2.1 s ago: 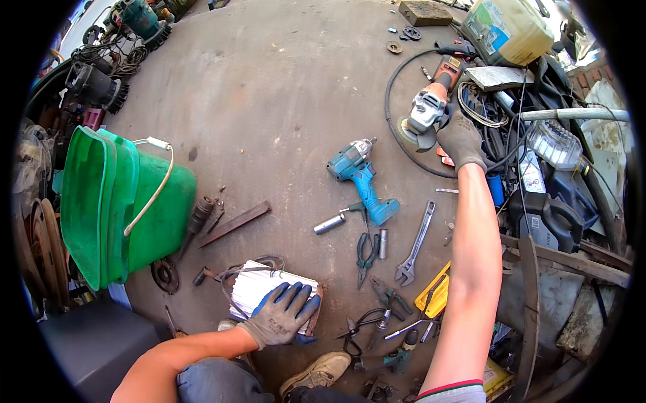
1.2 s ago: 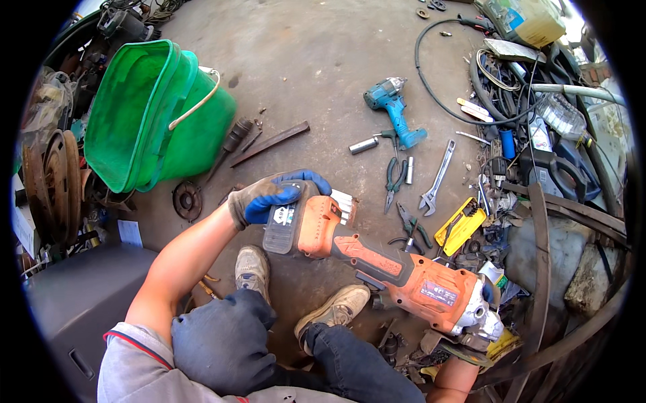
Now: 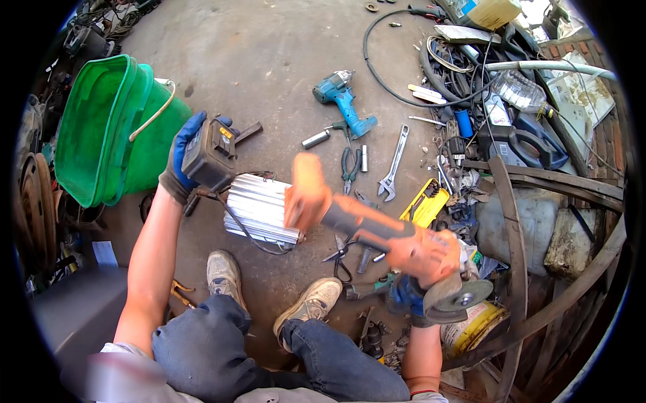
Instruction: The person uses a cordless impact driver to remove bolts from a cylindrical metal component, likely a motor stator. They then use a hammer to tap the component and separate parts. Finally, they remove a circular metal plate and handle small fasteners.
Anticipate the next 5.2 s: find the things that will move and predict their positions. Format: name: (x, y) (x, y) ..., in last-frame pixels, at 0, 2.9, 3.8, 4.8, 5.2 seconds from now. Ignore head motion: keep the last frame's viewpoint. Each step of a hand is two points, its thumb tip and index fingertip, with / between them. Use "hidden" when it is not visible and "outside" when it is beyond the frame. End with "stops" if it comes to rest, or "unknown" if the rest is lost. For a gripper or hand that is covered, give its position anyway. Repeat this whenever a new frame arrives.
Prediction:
orange cordless angle grinder: (392, 239) (435, 110) stops
black battery pack: (209, 153) (285, 302) (300, 309) (322, 313) (333, 320)
teal cordless impact driver: (340, 98) (354, 292) (363, 304) (352, 295) (364, 287)
slim steel socket bit: (212, 147) (212, 147) (205, 143) (303, 260) (304, 254)
left hand: (201, 118)/(227, 121) (283, 315)/(299, 265) (205, 146)/(205, 134) (274, 264)/(300, 250) (292, 266)/(320, 229)
right hand: (427, 255)/(425, 256) (376, 274)/(364, 250) (364, 298)/(353, 276) (332, 303)/(343, 277) (344, 298)/(344, 276)

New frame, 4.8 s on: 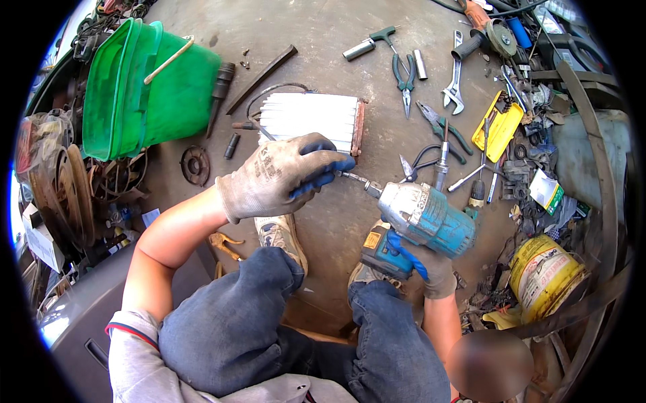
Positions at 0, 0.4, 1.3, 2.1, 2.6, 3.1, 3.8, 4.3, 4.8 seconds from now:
black battery pack: (383, 255) (403, 264) (410, 253) (410, 248) (410, 243) (406, 245) (410, 244) (411, 241) (483, 236)
teal cordless impact driver: (422, 224) (446, 213) (428, 173) (426, 174) (425, 172) (421, 170) (426, 171) (424, 168) (538, 240)
finned silver motor with rusty end plate: (313, 123) (313, 123) (313, 130) (314, 130) (314, 130) (314, 130) (314, 131) (296, 123) (314, 129)
slim steel socket bit: (353, 177) (364, 181) (373, 156) (374, 156) (374, 156) (372, 156) (373, 156) (374, 154) (531, 174)
left hand: (316, 186)/(347, 161) (342, 191)/(374, 139) (318, 160)/(340, 100) (320, 159)/(341, 101) unknown
right hand: (396, 240)/(408, 206) (411, 236)/(410, 209) (420, 195)/(406, 194) (420, 195)/(410, 194) (420, 194)/(410, 192) (418, 194)/(408, 194) (423, 195)/(410, 192) (419, 194)/(408, 187) (511, 241)/(509, 223)

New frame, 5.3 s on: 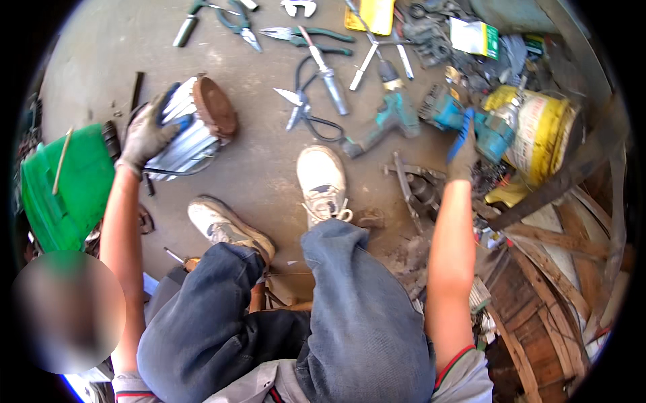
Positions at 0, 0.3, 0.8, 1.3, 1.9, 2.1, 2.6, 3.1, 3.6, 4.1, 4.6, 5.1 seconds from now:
finned silver motor with rusty end plate: (189, 128) (186, 134) (191, 148) (192, 148) (190, 148) (189, 144) stops
claw hammer with brown handle: hidden hidden hidden (334, 160) (327, 128) (287, 151) (289, 161) (281, 164) (290, 178) (309, 171) (271, 163) (394, 230)
left hand: (185, 125)/(175, 86) (203, 146)/(175, 95) (226, 167)/(188, 115) (229, 159)/(192, 111) (233, 151)/(193, 108) (235, 151)/(194, 107) (233, 151)/(190, 105) (228, 149)/(189, 107) (229, 157)/(183, 112) (228, 153)/(184, 110) (225, 153)/(179, 112) (224, 157)/(179, 114)
right hand: (468, 114)/(475, 111) (390, 225)/(393, 227) (391, 220)/(399, 216) (313, 129)/(305, 139) (295, 99)/(295, 115) (255, 122)/(262, 137) (254, 133)/(264, 147) (245, 137)/(255, 149) (264, 135)/(272, 153) (273, 128)/(277, 144) (236, 124)/(246, 139) (380, 237)/(384, 231)

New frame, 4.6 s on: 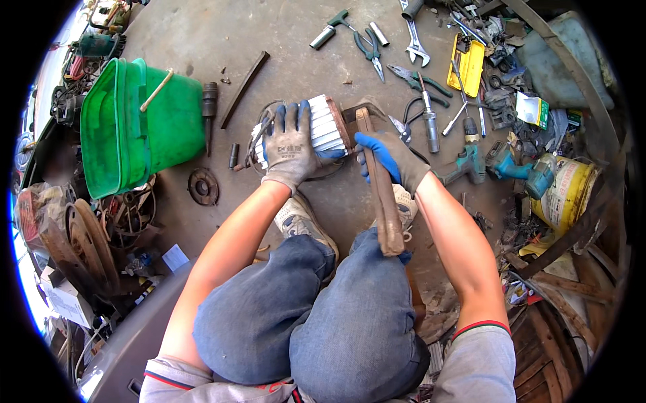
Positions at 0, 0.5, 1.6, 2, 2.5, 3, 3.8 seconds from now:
finned silver motor with rusty end plate: (301, 132) (302, 134) (301, 139) (302, 152) stops
claw hammer with brown handle: (378, 171) (452, 251) hidden hidden hidden hidden hidden
small rusty bolt: (346, 82) (346, 82) (346, 74) (345, 118) (342, 120) (340, 121) hidden
left hand: (331, 155)/(306, 103) (330, 157)/(304, 105) (337, 161)/(312, 101) (334, 168)/(321, 121) (336, 173)/(322, 120) (338, 171)/(324, 120) (340, 177)/(320, 119)
right hand: (360, 131)/(360, 147) (440, 259)/(443, 256) (351, 90)/(350, 77) (356, 131)/(354, 121) (354, 137)/(349, 121) (355, 128)/(354, 127) (337, 117)/(350, 137)

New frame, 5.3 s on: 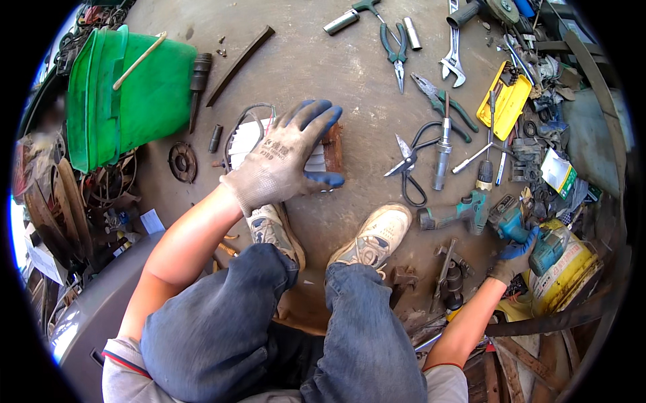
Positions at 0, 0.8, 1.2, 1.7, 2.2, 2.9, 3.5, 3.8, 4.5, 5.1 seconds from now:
black battery pack: (504, 213) (396, 245) (405, 237) (404, 227) (406, 229) (404, 255) (391, 254) (391, 248) (402, 231) (396, 237)
teal cordless impact driver: (540, 245) (412, 162) (408, 154) (403, 148) (404, 150) (419, 168) (404, 165) (396, 157) stops
finned silver motor with rusty end plate: (286, 153) (278, 156) (275, 157) (276, 157) (274, 155) (278, 138) (273, 122) stops
slim steel socket bit: hidden (330, 134) (327, 135) (321, 133) (332, 139) (360, 147) (347, 144) (340, 139) stops
left hand: (331, 180)/(335, 109) (333, 162)/(345, 135) (338, 160)/(343, 134) (337, 160)/(340, 134) (331, 180)/(334, 119) (304, 157)/(329, 87) (303, 151)/(319, 71) (305, 150)/(319, 71) (307, 151)/(322, 73) (307, 148)/(312, 68)
right hand: (527, 235)/(533, 228) (412, 185)/(401, 176) (416, 178)/(406, 169) (411, 173)/(401, 165) (411, 174)/(401, 162) (428, 191)/(417, 188) (417, 188)/(405, 190) (414, 178)/(402, 181) (416, 173)/(408, 170) (416, 177)/(403, 175)

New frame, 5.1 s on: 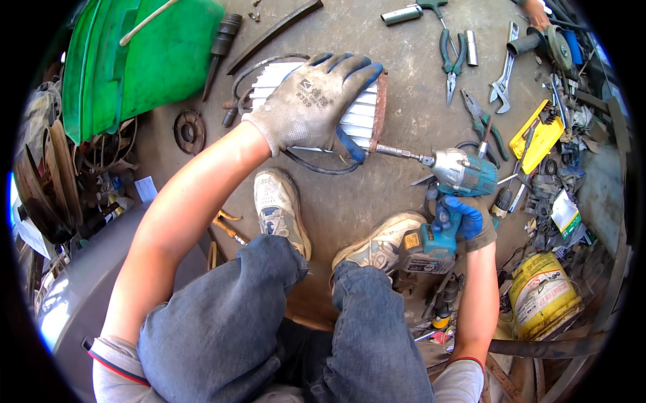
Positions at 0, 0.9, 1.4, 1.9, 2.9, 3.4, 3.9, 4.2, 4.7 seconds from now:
black battery pack: (424, 257) (423, 256) (422, 255) (426, 259) (438, 259) (436, 265) (437, 285) (430, 292) (475, 265)
teal cordless impact driver: (459, 186) (459, 187) (455, 185) (455, 186) (468, 184) (491, 202) (487, 242) (484, 258) (522, 293)
finned silver motor with rusty end plate: (319, 107) (323, 103) (328, 106) (330, 108) (417, 137) stops
slim steel socket bit: (394, 152) (394, 153) (390, 150) (391, 152) (403, 150) (445, 140) (454, 193) (453, 199) (440, 85)
left hand: (347, 144)/(377, 61) (349, 150)/(374, 64) (345, 146)/(373, 63) (343, 146)/(376, 63) (379, 146)/(385, 132) (432, 135)/(443, 121) (435, 188)/(448, 176) (451, 193)/(464, 184) (416, 150)/(406, 140)
right hand: (449, 198)/(433, 189) (446, 200)/(433, 186) (445, 192)/(433, 180) (447, 191)/(437, 182) (462, 193)/(449, 185) (487, 206)/(469, 194) (479, 248)/(470, 225) (476, 267)/(467, 243) (530, 289)/(529, 270)

